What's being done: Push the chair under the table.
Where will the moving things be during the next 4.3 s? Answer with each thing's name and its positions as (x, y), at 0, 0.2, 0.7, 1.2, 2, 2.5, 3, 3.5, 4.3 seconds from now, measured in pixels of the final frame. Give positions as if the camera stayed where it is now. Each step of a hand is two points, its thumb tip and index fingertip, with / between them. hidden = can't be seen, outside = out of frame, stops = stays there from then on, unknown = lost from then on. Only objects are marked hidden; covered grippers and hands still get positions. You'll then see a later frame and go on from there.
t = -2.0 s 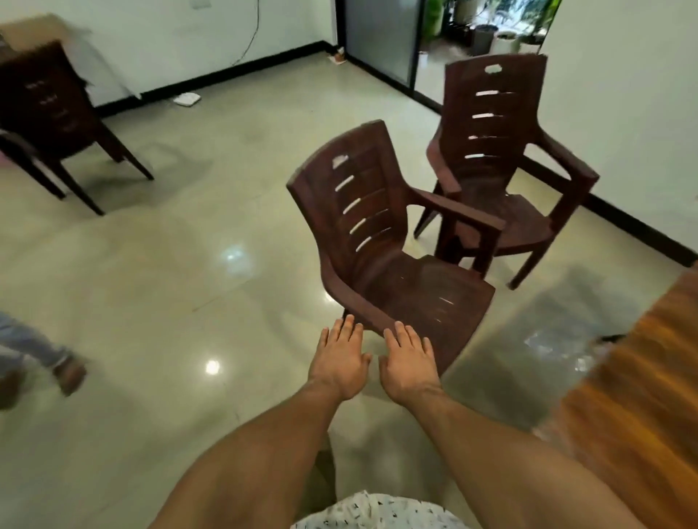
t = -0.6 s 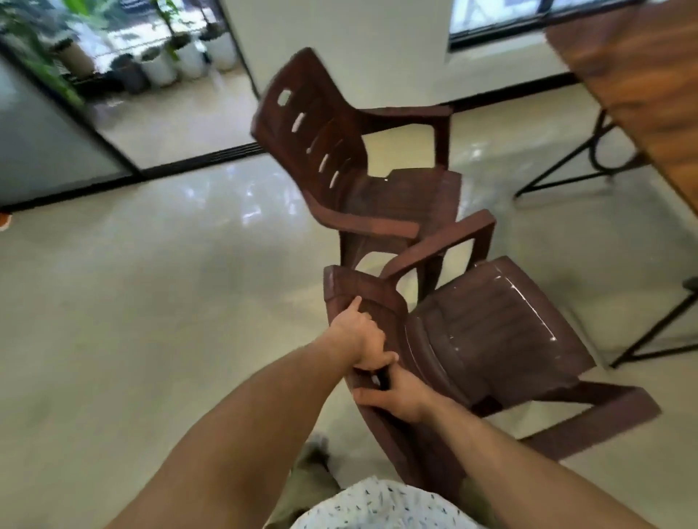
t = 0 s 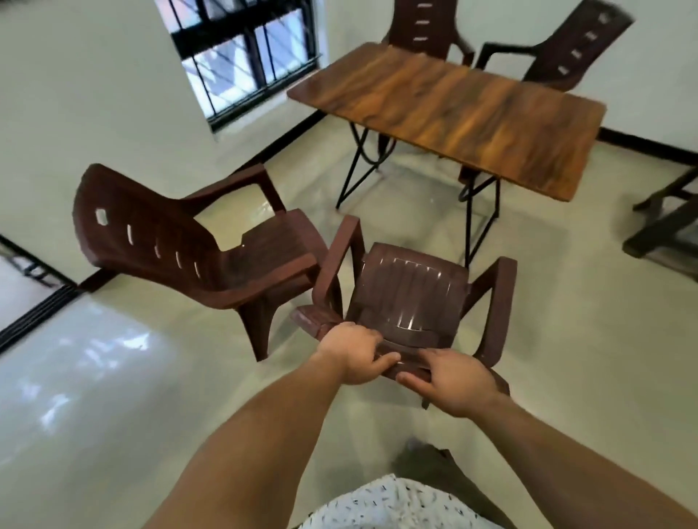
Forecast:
maroon plastic armchair: (404, 311) (407, 306) (430, 268) (446, 227) (439, 217) (437, 224) (436, 229) (437, 233) (437, 238)
left hand: (398, 351)/(381, 338) (402, 342)/(397, 304) (426, 281)/(423, 250) (443, 224)/(441, 204) (430, 226)/(416, 223) (417, 235)/(414, 232) (412, 236)/(413, 234) (417, 239)/(417, 238) (411, 236)/(412, 236)
right hand: (397, 372)/(415, 345) (413, 346)/(445, 311) (452, 282)/(475, 261) (469, 226)/(489, 213) (439, 224)/(449, 227) (435, 230)/(444, 230) (431, 233)/(439, 232) (435, 235)/(444, 233) (431, 231)/(436, 232)

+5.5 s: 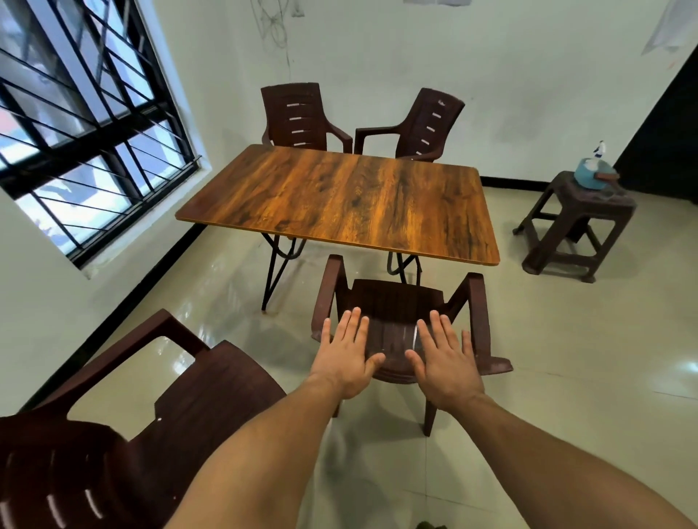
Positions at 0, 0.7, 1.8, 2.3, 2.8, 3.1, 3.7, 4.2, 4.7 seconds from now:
maroon plastic armchair: (142, 442) (142, 442) (167, 430) (196, 370) (233, 327) (240, 315) (241, 307) (247, 310) (248, 312)
left hand: (382, 350)/(363, 313) outside/(27, 488) outside (36, 407)/(54, 402) (126, 323)/(126, 313) (145, 301)/(140, 291) (200, 311)/(199, 315) (210, 315)/(217, 317) (211, 320)/(219, 323)
right hand: (410, 346)/(423, 316) outside/(51, 511) outside (10, 454)/(80, 433) (125, 355)/(170, 351) (143, 329)/(183, 326) (199, 305)/(222, 295) (323, 338)/(321, 333) (325, 337)/(318, 333)

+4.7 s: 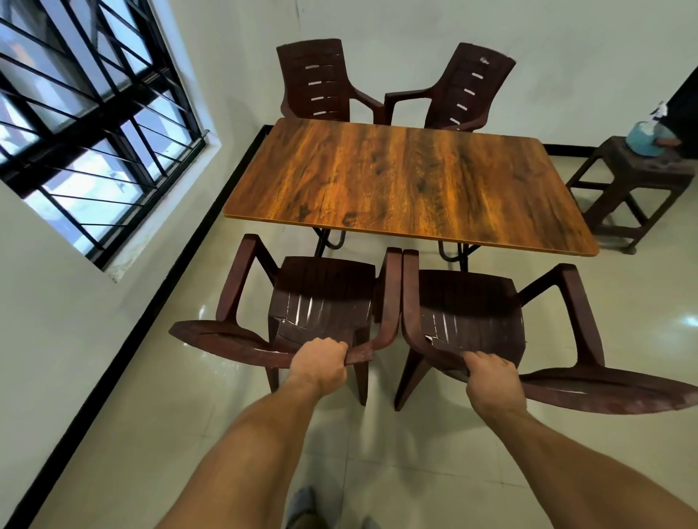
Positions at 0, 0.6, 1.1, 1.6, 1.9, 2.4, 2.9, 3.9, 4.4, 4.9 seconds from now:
maroon plastic armchair: (480, 336) (479, 338) (479, 338) (480, 340) (479, 341) (464, 278) stops
maroon plastic armchair: (314, 316) (314, 318) (315, 319) (314, 321) (314, 321) (298, 305) stops
left hand: (339, 356)/(343, 357) (340, 358)/(343, 359) (347, 361)/(349, 360) (343, 363)/(346, 363) (344, 364)/(347, 364) (375, 358)/(351, 326) (291, 318)/(282, 296) (185, 223)/(201, 208) (225, 180)/(247, 177) (250, 141)/(268, 144)
right hand: (479, 370)/(463, 363) (477, 371)/(461, 362) (477, 372)/(461, 362) (475, 375)/(459, 365) (474, 376)/(459, 365) (431, 359)/(455, 331) (304, 310)/(317, 286) (192, 218)/(212, 208) (226, 177)/(245, 177) (251, 134)/(266, 142)

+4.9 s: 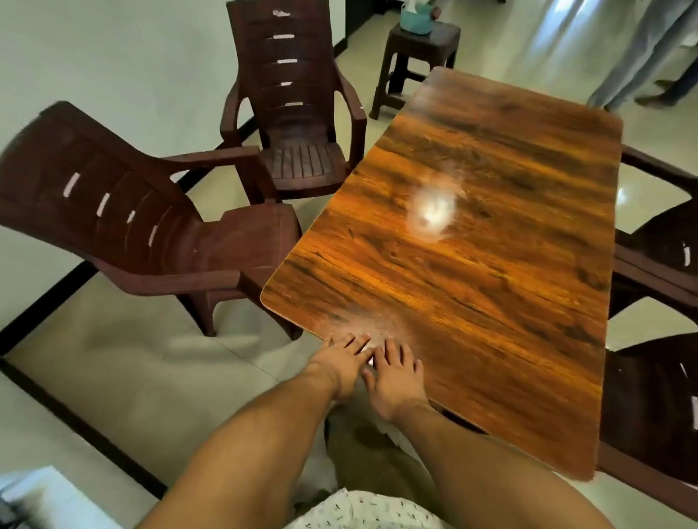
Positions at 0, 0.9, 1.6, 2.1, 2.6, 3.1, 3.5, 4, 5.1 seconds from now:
maroon plastic armchair: (185, 240) (185, 240) (136, 208) (121, 190) (95, 169) (137, 163) (188, 157) (209, 139) (226, 149)
left hand: (353, 376)/(373, 339) (163, 221)/(188, 206) (57, 157)/(73, 159) (37, 148)/(52, 159) (11, 144)/(37, 155) (67, 136)/(87, 144) (130, 113)/(160, 133) (155, 91)/(183, 118) (174, 108)/(189, 119)
right hand: (365, 365)/(377, 343) (176, 209)/(194, 205) (46, 165)/(71, 174) (50, 171)/(61, 179) outside/(9, 151) (35, 122)/(67, 147) (110, 106)/(128, 132) (141, 80)/(157, 110) (145, 109)/(162, 119)

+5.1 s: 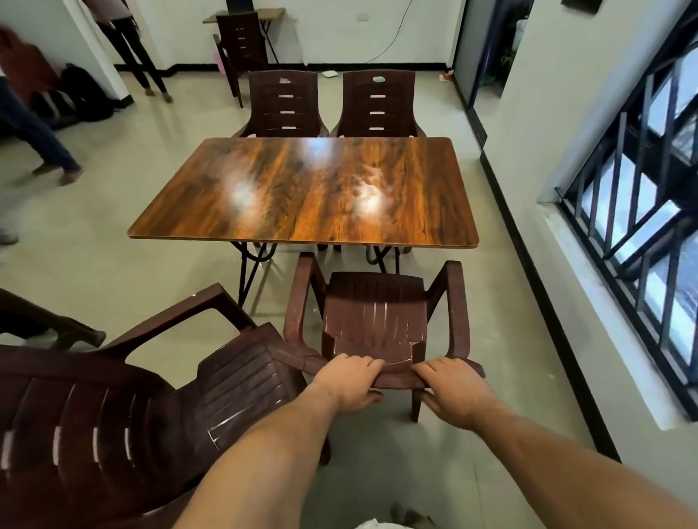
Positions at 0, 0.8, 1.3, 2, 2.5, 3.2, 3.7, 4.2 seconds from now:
maroon plastic armchair: (169, 420) (169, 420) (169, 420) (169, 420) (169, 420) (169, 420) (186, 414) (199, 413)
left hand: (374, 384)/(375, 365) (389, 382)/(376, 347) (380, 370)/(362, 341) (385, 370)/(364, 335) (282, 386)/(271, 346) outside outside outside
right hand: (418, 382)/(412, 364) (408, 385)/(414, 343) (398, 369)/(404, 342) (404, 363)/(415, 330) (284, 382)/(292, 346) outside outside outside

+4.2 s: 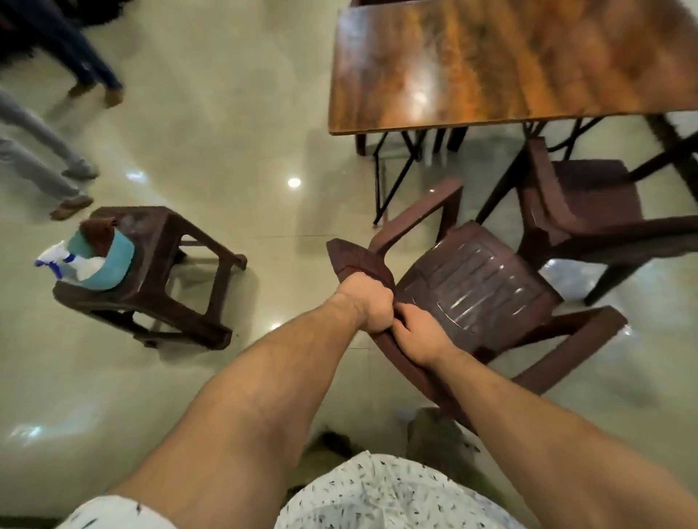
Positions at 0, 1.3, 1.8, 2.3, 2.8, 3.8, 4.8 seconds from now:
maroon plastic armchair: (453, 305) (400, 278) (408, 246) (430, 221) (436, 222) (447, 220) (449, 224)
left hand: (389, 303)/(375, 307) (347, 293)/(326, 304) (412, 262)/(387, 273) (478, 232)/(457, 211) (486, 235)/(465, 206) (569, 236)/(541, 238) (562, 241)/(561, 238)
right hand: (390, 317)/(393, 327) (320, 332)/(351, 326) (413, 292)/(417, 274) (484, 254)/(490, 222) (517, 253)/(511, 228) (564, 241)/(547, 220) (697, 223)/(677, 206)

